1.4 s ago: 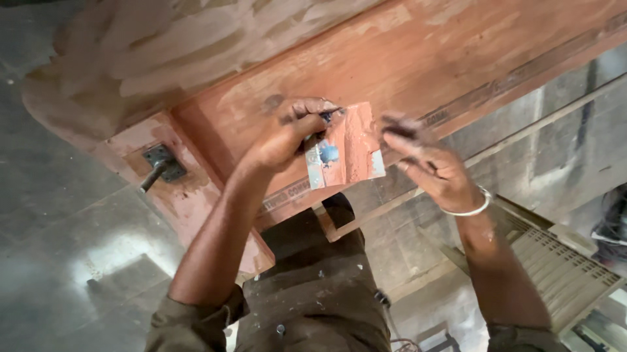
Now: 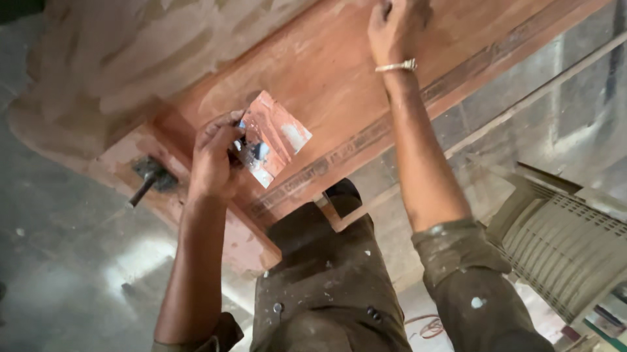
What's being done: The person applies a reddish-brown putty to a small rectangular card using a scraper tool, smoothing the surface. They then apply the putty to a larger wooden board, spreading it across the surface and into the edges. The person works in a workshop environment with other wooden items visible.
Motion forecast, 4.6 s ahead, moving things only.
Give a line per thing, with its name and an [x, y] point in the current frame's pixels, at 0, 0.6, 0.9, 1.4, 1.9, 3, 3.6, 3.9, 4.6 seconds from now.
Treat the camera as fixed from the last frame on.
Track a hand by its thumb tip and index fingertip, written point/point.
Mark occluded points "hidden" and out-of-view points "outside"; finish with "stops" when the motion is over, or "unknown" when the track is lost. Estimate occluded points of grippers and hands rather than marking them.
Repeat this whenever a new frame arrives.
putty-smeared rectangular metal scraper card: [271, 138] [290, 191] [350, 198] [522, 217] [600, 164] outside outside outside outside
left hand: [239, 129]/[248, 118] [265, 151]/[272, 157] [340, 168]/[358, 156] [539, 193]/[543, 178] [602, 137]/[616, 128] outside outside outside outside
right hand: [384, 5]/[387, 13] [354, 202]/[313, 192] [510, 265]/[466, 272] outside outside outside outside outside outside

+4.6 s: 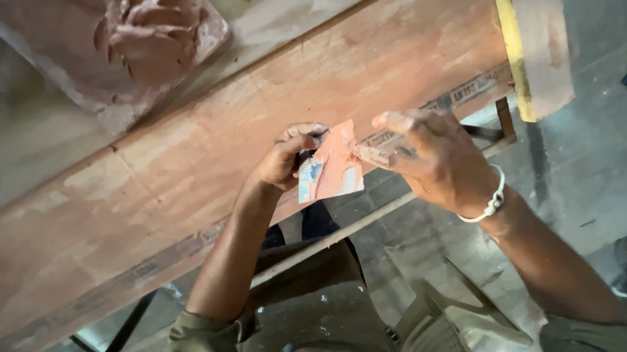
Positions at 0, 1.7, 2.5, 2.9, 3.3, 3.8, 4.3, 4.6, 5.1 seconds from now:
putty-smeared rectangular metal scraper card: [331, 165] [306, 129] [258, 164] [265, 208] [261, 230] [263, 223] [283, 205] [284, 154] [242, 169]
left hand: [315, 145]/[325, 134] [279, 118]/[294, 110] [232, 151]/[247, 144] [244, 186]/[255, 175] [240, 214]/[262, 204] [243, 203]/[258, 196] [266, 180]/[282, 176] [258, 135]/[269, 138] [214, 159]/[223, 151]
right hand: [394, 155]/[359, 151] [414, 11]/[421, 10] [319, 72]/[308, 37] [310, 214]/[265, 215] [296, 267]/[244, 261] [301, 268]/[267, 248] [331, 209]/[295, 187] [326, 187]/[298, 175] [339, 45]/[341, 32]

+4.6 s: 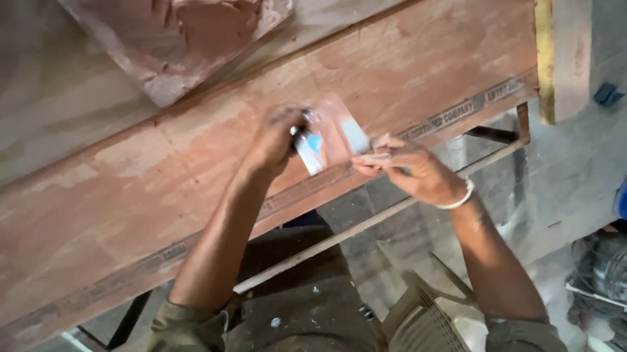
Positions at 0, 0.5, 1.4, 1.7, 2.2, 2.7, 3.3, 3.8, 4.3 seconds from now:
putty-smeared rectangular metal scraper card: [329, 135] [283, 148] [233, 181] [258, 222] [268, 234] [270, 224] [231, 185] [198, 200] [194, 206]
left hand: [305, 115]/[315, 118] [256, 137]/[266, 128] [198, 169]/[211, 159] [243, 200]/[255, 191] [252, 213]/[266, 205] [255, 197]/[268, 195] [196, 172]/[205, 164] [163, 189]/[175, 181] [162, 204]/[164, 192]
right hand: [381, 167]/[361, 154] [384, 30]/[389, 17] [276, 114]/[248, 87] [321, 219]/[271, 226] [321, 272]/[282, 259] [316, 222]/[275, 205] [341, 61]/[338, 36] [274, 106]/[286, 91] [255, 102]/[243, 71]

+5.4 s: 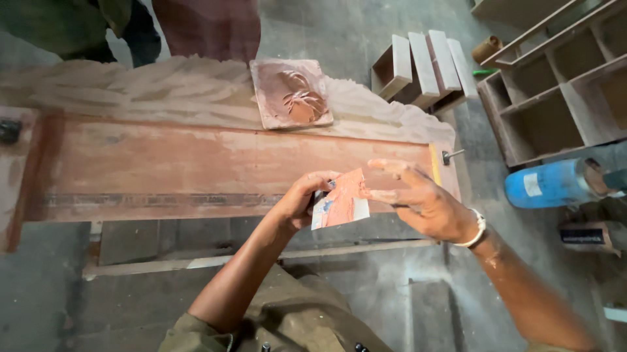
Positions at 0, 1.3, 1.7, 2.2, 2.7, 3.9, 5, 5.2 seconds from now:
putty-smeared rectangular metal scraper card: [341, 201] [289, 196] [205, 194] [157, 194] [170, 204] [340, 184] [361, 194] [349, 199]
left hand: [329, 187]/[351, 182] [271, 188]/[286, 176] [187, 186]/[194, 175] [129, 200]/[134, 190] [146, 200]/[154, 190] [326, 176]/[329, 172] [355, 174]/[371, 172] [345, 177]/[360, 176]
right hand: [402, 209]/[368, 193] [353, 188]/[314, 175] [222, 155]/[196, 166] [117, 137]/[112, 126] [138, 132]/[126, 122] [406, 153]/[401, 141] [399, 213]/[376, 193] [396, 221]/[372, 207]

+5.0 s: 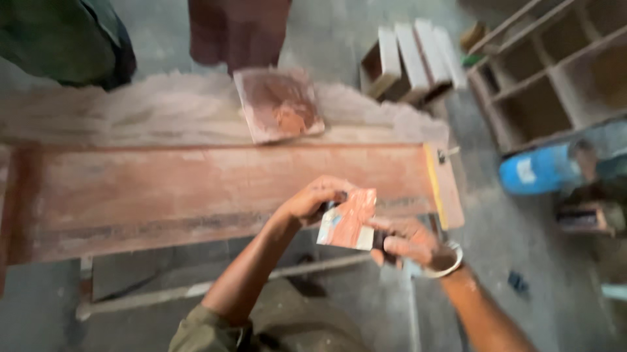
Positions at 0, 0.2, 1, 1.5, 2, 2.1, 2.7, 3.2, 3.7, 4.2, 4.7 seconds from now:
putty-smeared rectangular metal scraper card: [348, 220] [336, 227] [339, 236] [355, 230] [372, 191] [376, 192] [357, 192] [297, 187] [319, 192] [329, 204] [341, 198]
left hand: [340, 200]/[356, 196] [330, 204]/[346, 202] [330, 216]/[341, 217] [348, 213]/[363, 210] [363, 182]/[370, 179] [366, 182]/[372, 178] [347, 181]/[350, 179] [288, 178]/[292, 174] [310, 178]/[318, 179] [321, 193]/[325, 191] [329, 184]/[333, 184]
right hand: [386, 244]/[362, 222] [383, 252]/[359, 236] [381, 250]/[369, 221] [395, 239]/[389, 200] [408, 211]/[400, 206] [413, 188]/[408, 171] [401, 156]/[413, 154] [322, 158]/[331, 154] [375, 198]/[371, 192] [401, 161]/[416, 150] [382, 176]/[369, 157]

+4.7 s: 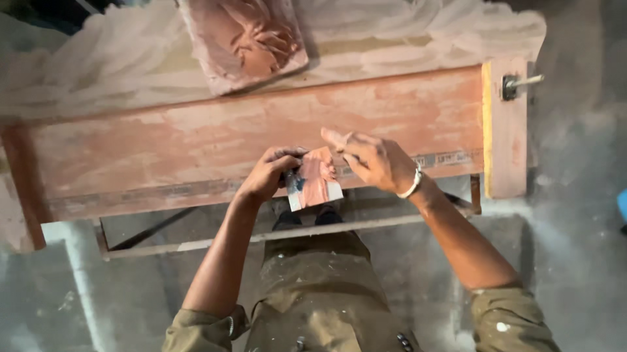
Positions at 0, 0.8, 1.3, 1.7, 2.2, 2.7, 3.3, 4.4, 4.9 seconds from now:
putty-smeared rectangular metal scraper card: [313, 180] [250, 196] [233, 187] [220, 186] [208, 205] [207, 217] [201, 188] [193, 232] [202, 204]
left hand: [295, 163]/[304, 161] [220, 172]/[240, 166] [210, 165]/[226, 163] [188, 169]/[206, 162] [181, 183]/[203, 177] [183, 193]/[204, 188] [166, 166]/[190, 156] [167, 210]/[189, 204] [172, 181]/[193, 165]
right hand: [351, 161]/[325, 138] [270, 204]/[225, 169] [264, 222]/[230, 195] [248, 265]/[203, 250] [211, 249]/[132, 207] [233, 257]/[169, 218] [214, 257]/[169, 220] [209, 212]/[166, 195] [227, 210]/[157, 183]

